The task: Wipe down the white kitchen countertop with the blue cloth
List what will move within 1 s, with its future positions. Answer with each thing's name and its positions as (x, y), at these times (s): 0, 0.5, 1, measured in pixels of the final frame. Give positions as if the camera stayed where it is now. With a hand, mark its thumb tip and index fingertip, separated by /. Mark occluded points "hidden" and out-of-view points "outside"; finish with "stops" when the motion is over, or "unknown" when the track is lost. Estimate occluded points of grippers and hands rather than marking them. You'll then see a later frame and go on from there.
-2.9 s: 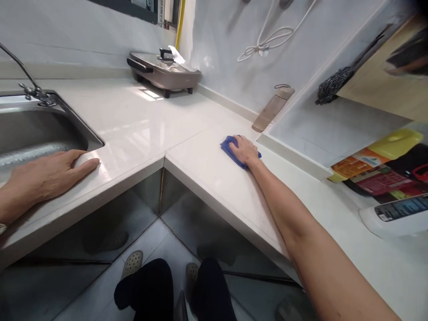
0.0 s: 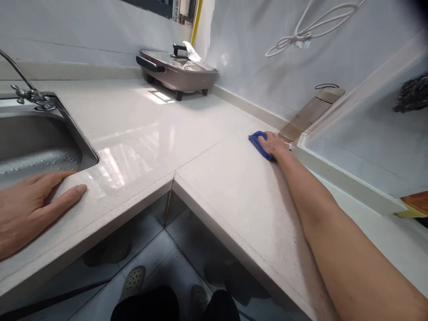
blue cloth: (263, 145) (249, 154) (241, 199)
right hand: (258, 136)/(262, 134) (241, 146)/(243, 138) (229, 194)/(227, 172)

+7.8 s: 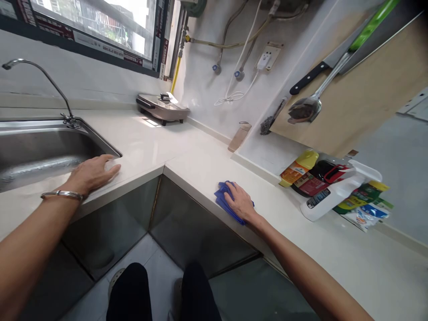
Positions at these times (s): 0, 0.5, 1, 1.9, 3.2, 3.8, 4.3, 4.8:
blue cloth: (231, 202) (239, 201) (231, 184) (216, 160) (155, 158) (156, 157) (139, 170) outside
left hand: (120, 165)/(113, 159) (125, 176)/(123, 166) (128, 177)/(125, 165) (130, 179)/(125, 168) (128, 171)/(125, 162) (171, 156)/(163, 150) (151, 177)/(144, 166) outside
right hand: (225, 193)/(225, 184) (235, 191)/(235, 184) (227, 176)/(230, 173) (212, 154)/(215, 152) (189, 179)/(186, 173) (207, 206)/(199, 190) (206, 209)/(201, 192) (208, 209)/(202, 194)

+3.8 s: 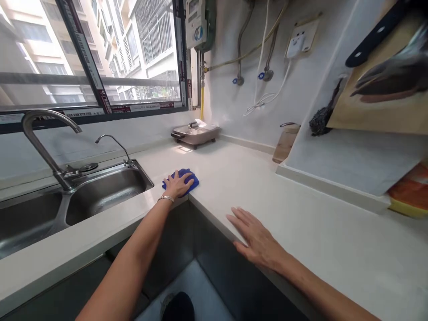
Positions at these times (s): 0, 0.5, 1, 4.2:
blue cloth: (183, 182) (166, 197) (24, 278) (149, 209)
left hand: (195, 179)/(190, 174) (175, 203)/(172, 192) (37, 282)/(44, 255) (159, 217)/(159, 199)
right hand: (239, 240)/(226, 218) (237, 244)/(229, 221) (238, 245)/(230, 224) (236, 242)/(232, 227)

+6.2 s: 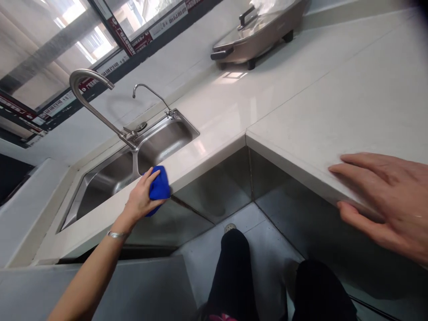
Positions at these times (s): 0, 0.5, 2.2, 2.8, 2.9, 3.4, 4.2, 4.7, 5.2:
blue cloth: (155, 188) (218, 146) (160, 186) (222, 143) (215, 150) (128, 212) (161, 180) (216, 145) (191, 166)
left hand: (165, 198)/(158, 173) (229, 155)/(222, 128) (171, 195)/(163, 171) (227, 156)/(227, 129) (216, 163)/(222, 137) (131, 219)/(131, 198) (175, 180)/(166, 164) (232, 150)/(221, 129) (196, 174)/(197, 149)

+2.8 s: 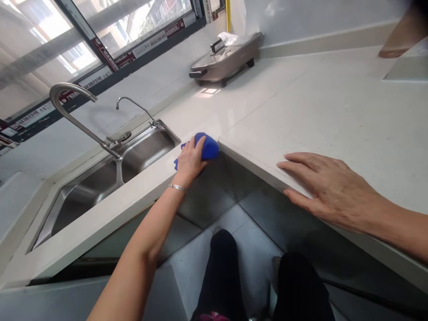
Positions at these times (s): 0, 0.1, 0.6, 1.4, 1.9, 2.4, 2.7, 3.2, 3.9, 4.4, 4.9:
blue cloth: (200, 150) (194, 156) (111, 221) (145, 186) (195, 152) (173, 171) (138, 198) (152, 184) (204, 143) (187, 160) (160, 179)
left hand: (206, 161)/(204, 138) (196, 168)/(199, 145) (115, 228)/(114, 207) (159, 185)/(150, 171) (209, 155)/(199, 138) (178, 179)/(178, 156) (141, 207)/(142, 182) (164, 185)/(159, 166) (218, 137)/(208, 126) (195, 166)/(196, 143) (168, 189)/(167, 163)

